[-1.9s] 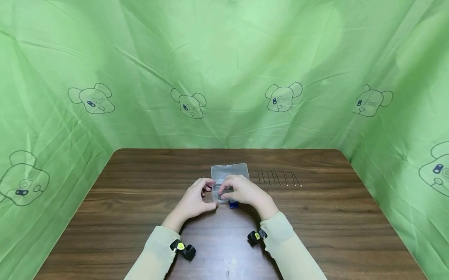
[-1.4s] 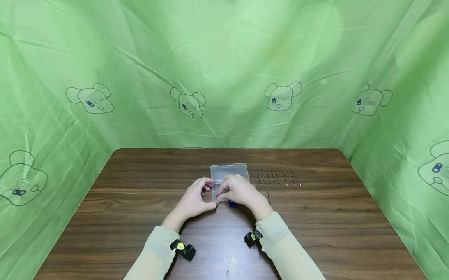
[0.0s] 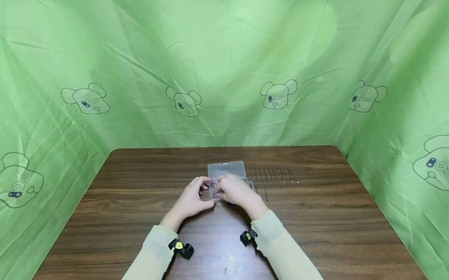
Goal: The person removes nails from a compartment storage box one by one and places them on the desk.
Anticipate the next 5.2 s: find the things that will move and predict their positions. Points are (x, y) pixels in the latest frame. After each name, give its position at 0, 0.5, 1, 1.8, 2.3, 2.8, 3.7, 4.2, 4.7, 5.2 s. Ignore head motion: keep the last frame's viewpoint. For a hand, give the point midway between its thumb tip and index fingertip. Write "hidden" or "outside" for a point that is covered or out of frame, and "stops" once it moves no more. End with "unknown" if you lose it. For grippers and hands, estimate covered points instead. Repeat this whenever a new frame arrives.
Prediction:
thin metal nail: hidden hidden hidden (220, 182) (221, 177) (231, 173) (281, 178) (274, 190) (273, 194) (273, 195)
right hand: (214, 197) (214, 196) (214, 191) (215, 186) (218, 179) (229, 174) (277, 175) (271, 187) (270, 192) (270, 192)

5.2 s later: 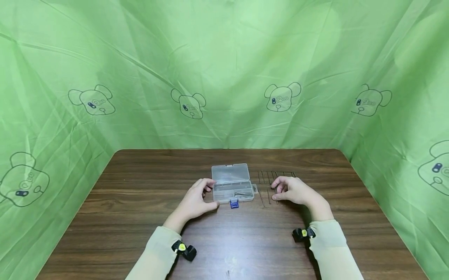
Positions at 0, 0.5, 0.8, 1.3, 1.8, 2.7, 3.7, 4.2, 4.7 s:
right hand: (273, 194) (273, 190) (269, 183) (251, 183) (241, 188) (240, 198) stops

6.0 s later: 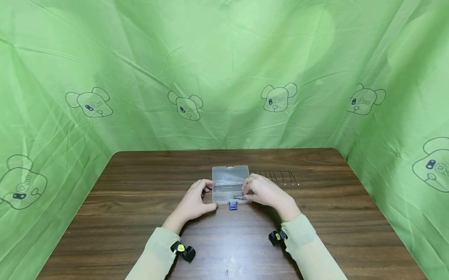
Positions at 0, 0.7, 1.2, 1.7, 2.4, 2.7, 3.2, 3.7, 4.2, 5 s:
thin metal nail: (239, 198) (241, 198) (241, 197) (240, 196) (255, 179) (267, 173) (277, 180) (282, 185) (280, 193) (278, 194)
right hand: (244, 199) (244, 199) (243, 200) (244, 199) (257, 180) (266, 174) (278, 181) (282, 183) (279, 195) (277, 192)

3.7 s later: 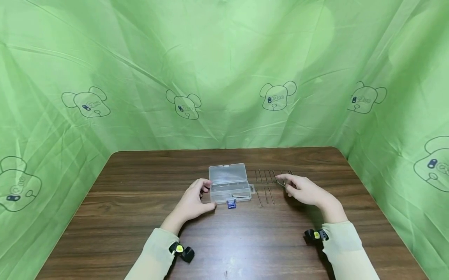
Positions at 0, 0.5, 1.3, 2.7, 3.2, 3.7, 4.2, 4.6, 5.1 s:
thin metal nail: (281, 184) (279, 193) (277, 194) hidden hidden hidden hidden hidden hidden
right hand: (281, 182) (278, 195) (276, 192) (252, 187) (239, 193) (238, 198) stops

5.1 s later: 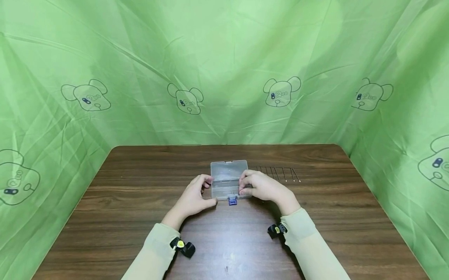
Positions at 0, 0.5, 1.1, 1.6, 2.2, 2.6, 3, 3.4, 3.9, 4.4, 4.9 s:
thin metal nail: (239, 191) (240, 180) (248, 173) (277, 175) (287, 189) (288, 191) (287, 192) (285, 192) (285, 194) hidden hidden
right hand: (239, 194) (241, 183) (245, 176) (275, 174) (285, 184) (285, 189) (284, 189) (282, 188) (282, 186) (258, 180) (244, 184)

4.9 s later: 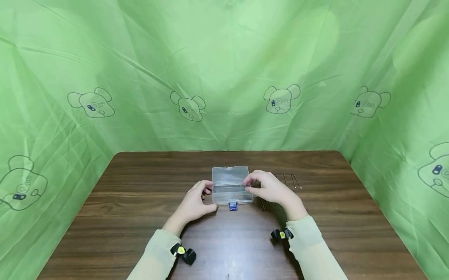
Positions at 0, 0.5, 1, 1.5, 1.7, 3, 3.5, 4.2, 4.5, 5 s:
thin metal nail: hidden hidden hidden hidden hidden (242, 198) (242, 197) (246, 186) (249, 180) (265, 178)
right hand: (244, 189) (242, 198) (241, 200) (240, 201) (240, 201) (240, 201) (241, 201) (245, 188) (244, 180) (261, 177)

